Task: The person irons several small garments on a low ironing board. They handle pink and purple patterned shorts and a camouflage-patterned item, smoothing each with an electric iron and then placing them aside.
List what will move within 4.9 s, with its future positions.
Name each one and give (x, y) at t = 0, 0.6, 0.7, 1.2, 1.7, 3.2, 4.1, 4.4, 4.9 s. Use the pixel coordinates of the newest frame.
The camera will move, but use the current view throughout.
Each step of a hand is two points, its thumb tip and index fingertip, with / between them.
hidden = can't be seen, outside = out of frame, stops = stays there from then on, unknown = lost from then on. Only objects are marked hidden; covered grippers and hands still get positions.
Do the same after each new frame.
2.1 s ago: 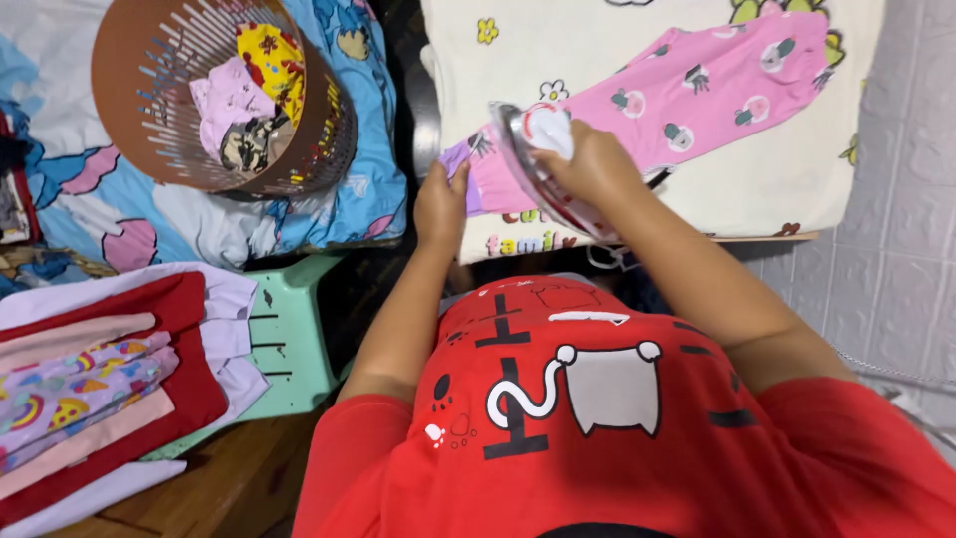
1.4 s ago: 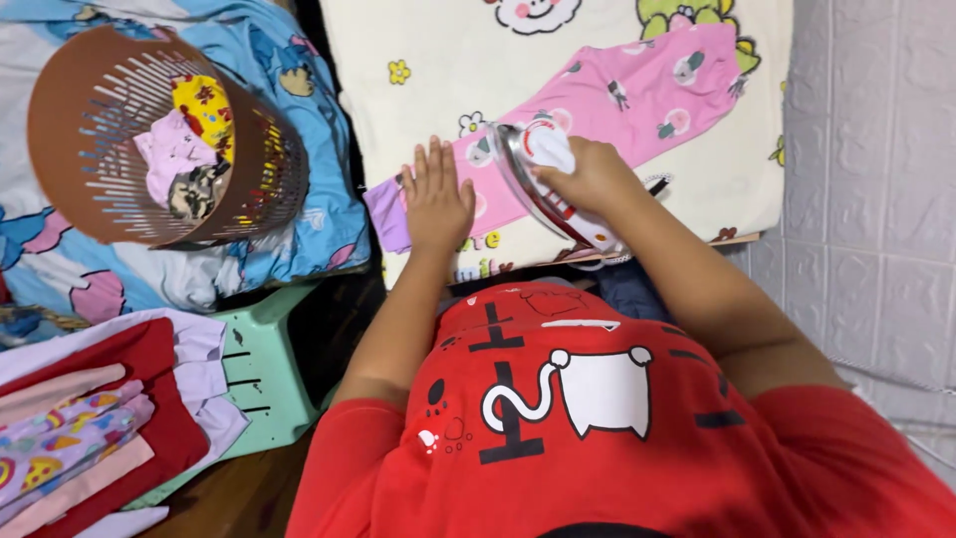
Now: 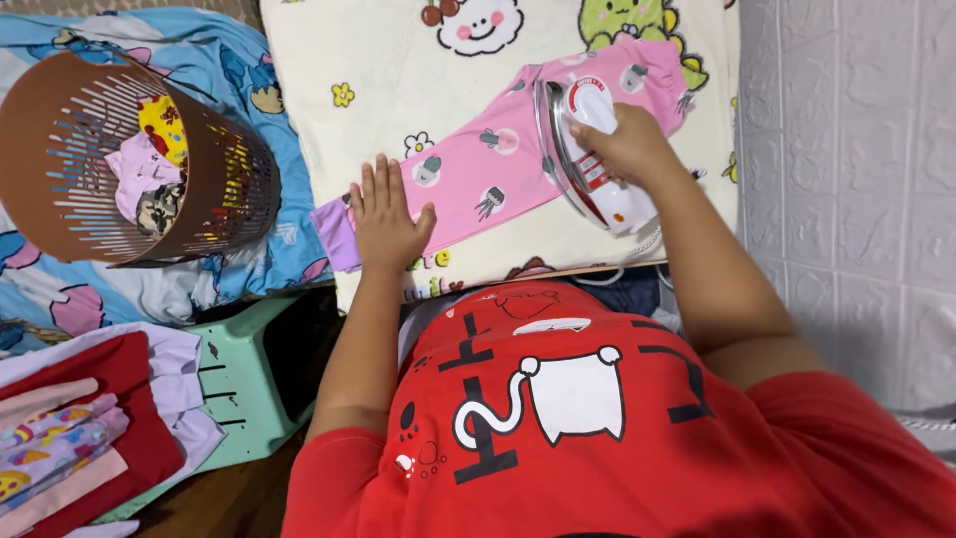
white electric iron: (595, 152) (589, 135) (618, 124) (663, 147) (641, 113) (643, 191) (722, 140) (722, 140) hidden
pink patterned pants with purple cuffs: (515, 149) (510, 152) (507, 153) (508, 153) (508, 155) (528, 145) (498, 167) (402, 220) (141, 335)
left hand: (427, 207)/(389, 162) (425, 208)/(385, 162) (424, 207)/(385, 161) (424, 207)/(384, 162) (421, 208)/(383, 161) (375, 212)/(367, 170) (354, 238)/(333, 231) (275, 315)/(257, 305) (166, 462)/(157, 461)
right hand: (575, 129)/(593, 134) (572, 108)/(608, 97) (603, 96)/(636, 84) (664, 106)/(696, 115) (641, 71)/(660, 83) (643, 167)/(671, 167) (614, 90)/(642, 55) (497, 113)/(502, 93) (42, 306)/outside

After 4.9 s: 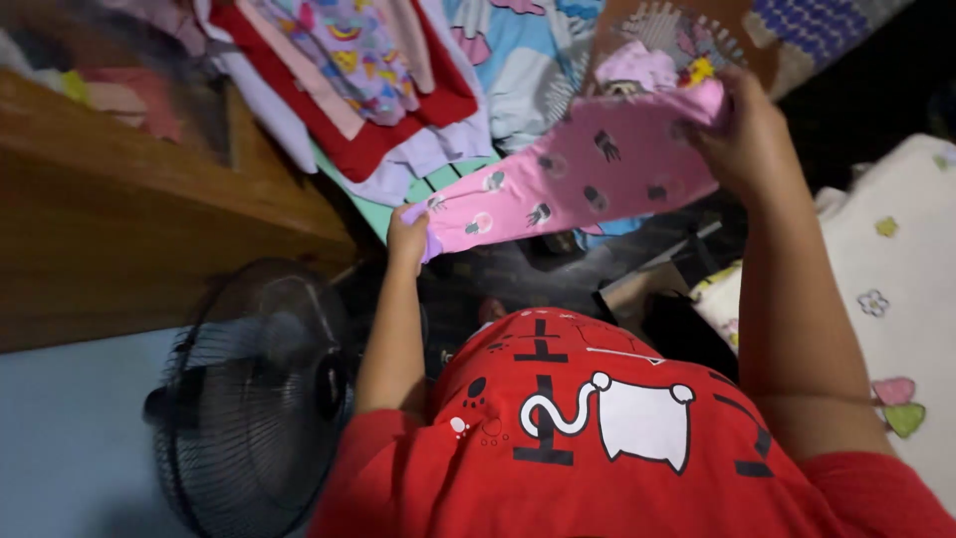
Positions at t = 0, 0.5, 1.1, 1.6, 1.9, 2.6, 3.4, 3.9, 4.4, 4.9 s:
pink patterned pants with purple cuffs: (583, 172) (421, 27) (354, 20) (366, 76) (334, 56) (319, 47) stops
lilac bear-print pants: (635, 67) (635, 67) (635, 67) (635, 67) (635, 67) (635, 67) (625, 96) (590, 102) (682, 244) outside
left hand: (425, 212)/(418, 201) (379, 192)/(374, 189) (376, 97)/(349, 65) (339, 70)/(300, 22) (404, 95)/(378, 50) (612, 139)/(621, 128) (607, 127)/(609, 125) (559, 11)/(574, 32) (687, 134)/(695, 124) (851, 504)/(858, 499)
right hand: (679, 130)/(720, 71) outside outside (383, 39)/outside (509, 122)/(495, 93) (673, 146)/(673, 142) (602, 136)/(607, 114) (606, 144)/(626, 117) (753, 323)/(781, 317) outside

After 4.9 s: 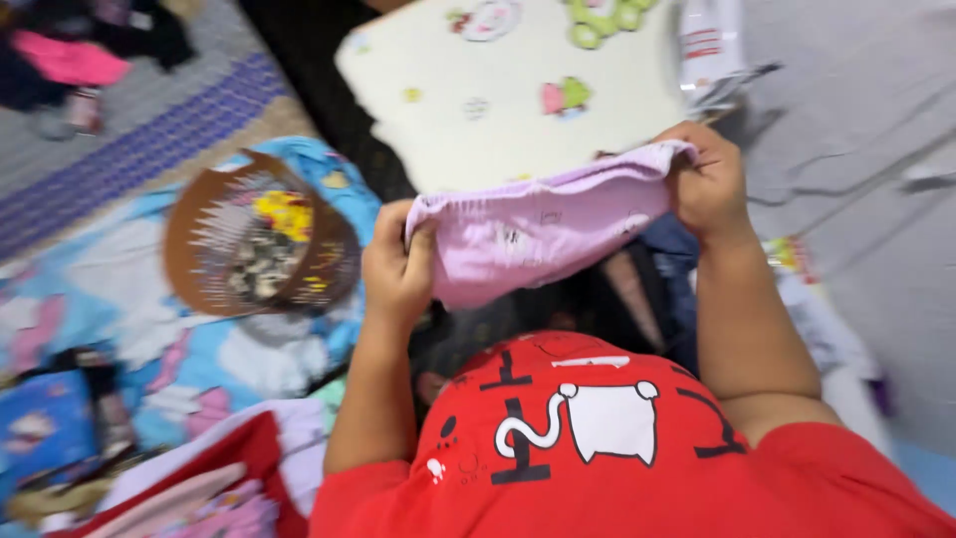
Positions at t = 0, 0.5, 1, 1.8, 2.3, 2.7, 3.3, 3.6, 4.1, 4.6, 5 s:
white electric iron: (708, 45) (708, 45) (708, 45) (708, 45) outside outside outside outside outside outside outside
lilac bear-print pants: (541, 232) outside outside outside outside outside outside outside outside outside outside
left hand: (427, 216)/(425, 209) outside outside outside (577, 7)/outside (571, 9)/outside (571, 5)/outside outside outside stops
right hand: (658, 147)/(647, 150) outside outside outside outside outside outside outside outside outside outside

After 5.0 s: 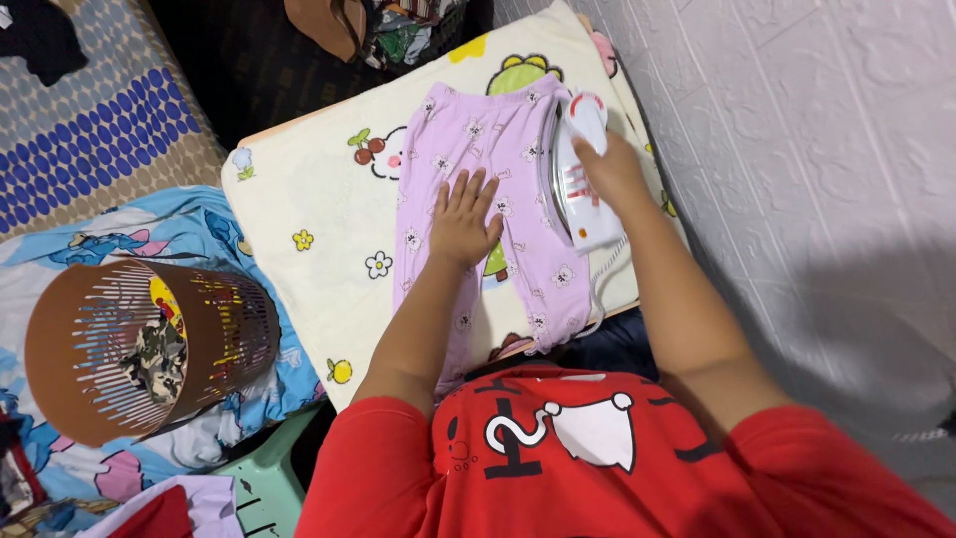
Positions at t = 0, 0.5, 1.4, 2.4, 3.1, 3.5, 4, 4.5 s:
white electric iron: (580, 170) (560, 154) (513, 230) (485, 240) (469, 209) (466, 193) (453, 161) (484, 270)
lilac bear-print pants: (500, 187) (487, 186) (457, 200) (483, 199) (479, 198) (477, 189) (483, 191) (498, 197)
left hand: (498, 217)/(492, 178) (471, 207)/(455, 177) (442, 276)/(405, 225) (406, 268)/(390, 234) (405, 268)/(388, 235) (408, 268)/(390, 236) (421, 339)/(398, 299) (440, 343)/(382, 301)
right hand: (575, 141)/(585, 147) (549, 136)/(556, 145) (477, 222)/(487, 222) (439, 235)/(453, 234) (422, 195)/(437, 197) (417, 179)/(429, 188) (414, 145)/(424, 153) (447, 278)/(457, 262)

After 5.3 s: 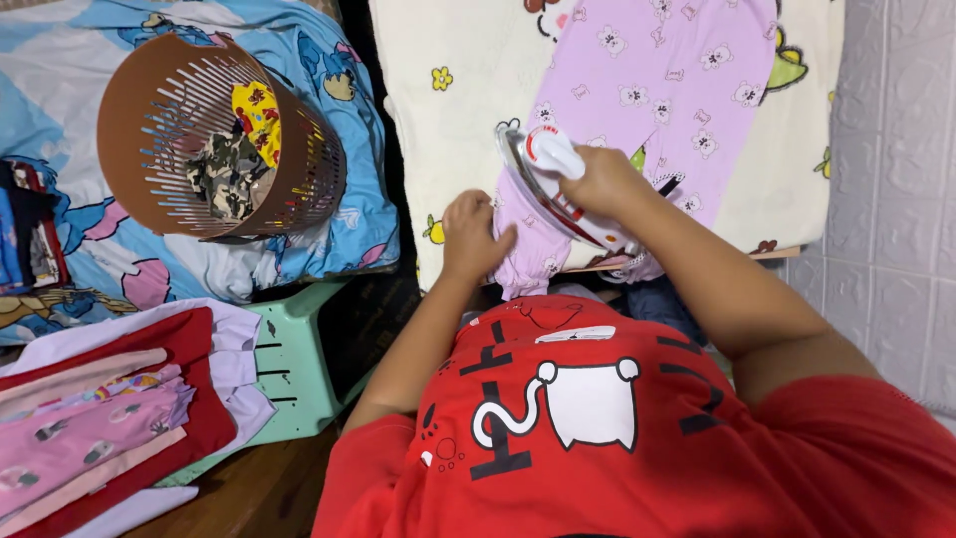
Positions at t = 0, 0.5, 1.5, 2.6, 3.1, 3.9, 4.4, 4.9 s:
white electric iron: (565, 190) (615, 89) (562, 175) (435, 244) (431, 248) (684, 212) (712, 89) (699, 57)
lilac bear-print pants: (645, 120) (588, 132) (593, 142) (554, 173) (569, 161) (622, 89) (618, 75) (612, 58)
left hand: (510, 229)/(491, 217) (481, 248)/(469, 241) (471, 259)/(465, 248) (442, 268)/(436, 253) (443, 263)/(428, 248) (557, 181)/(564, 145) (561, 175)/(570, 133) (555, 168)/(565, 126)
right hand: (563, 182)/(563, 161) (622, 45)/(632, 53) (573, 156)/(578, 154) (456, 229)/(459, 218) (454, 234)/(455, 221) (674, 206)/(679, 202) (681, 86)/(684, 76) (670, 53)/(678, 46)

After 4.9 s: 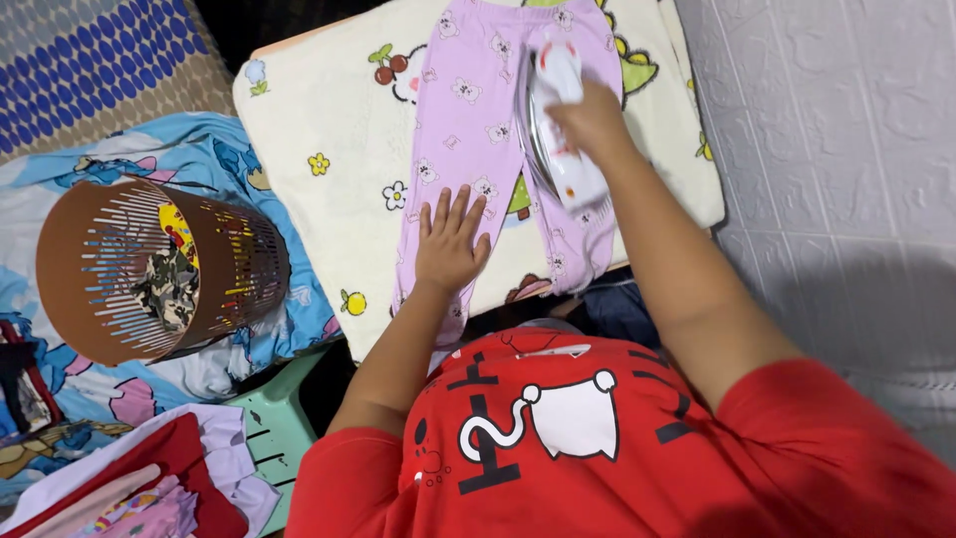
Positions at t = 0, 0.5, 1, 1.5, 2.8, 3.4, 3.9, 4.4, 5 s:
white electric iron: (560, 127) (623, 202) (689, 166) (661, 180) (661, 180) (661, 180) (661, 180) (647, 143) (535, 173)
lilac bear-print pants: (500, 127) (511, 135) (515, 149) (505, 158) (462, 179) (426, 155) (481, 113) (483, 145) (475, 144)
left hand: (485, 237)/(481, 197) (486, 235)/(481, 198) (550, 221)/(549, 188) (549, 259)/(551, 255) (517, 322)/(520, 289) (543, 103)/(567, 45) (533, 267)/(534, 233) (519, 238)/(522, 193) (507, 247)/(482, 183)
right hand: (549, 109)/(555, 98) (620, 179)/(628, 167) (700, 96)/(732, 88) (573, 259)/(563, 264) (558, 312)/(563, 291) (667, 119)/(675, 45) (582, 248)/(567, 219) (659, 117)/(695, 89) (545, 143)/(564, 147)

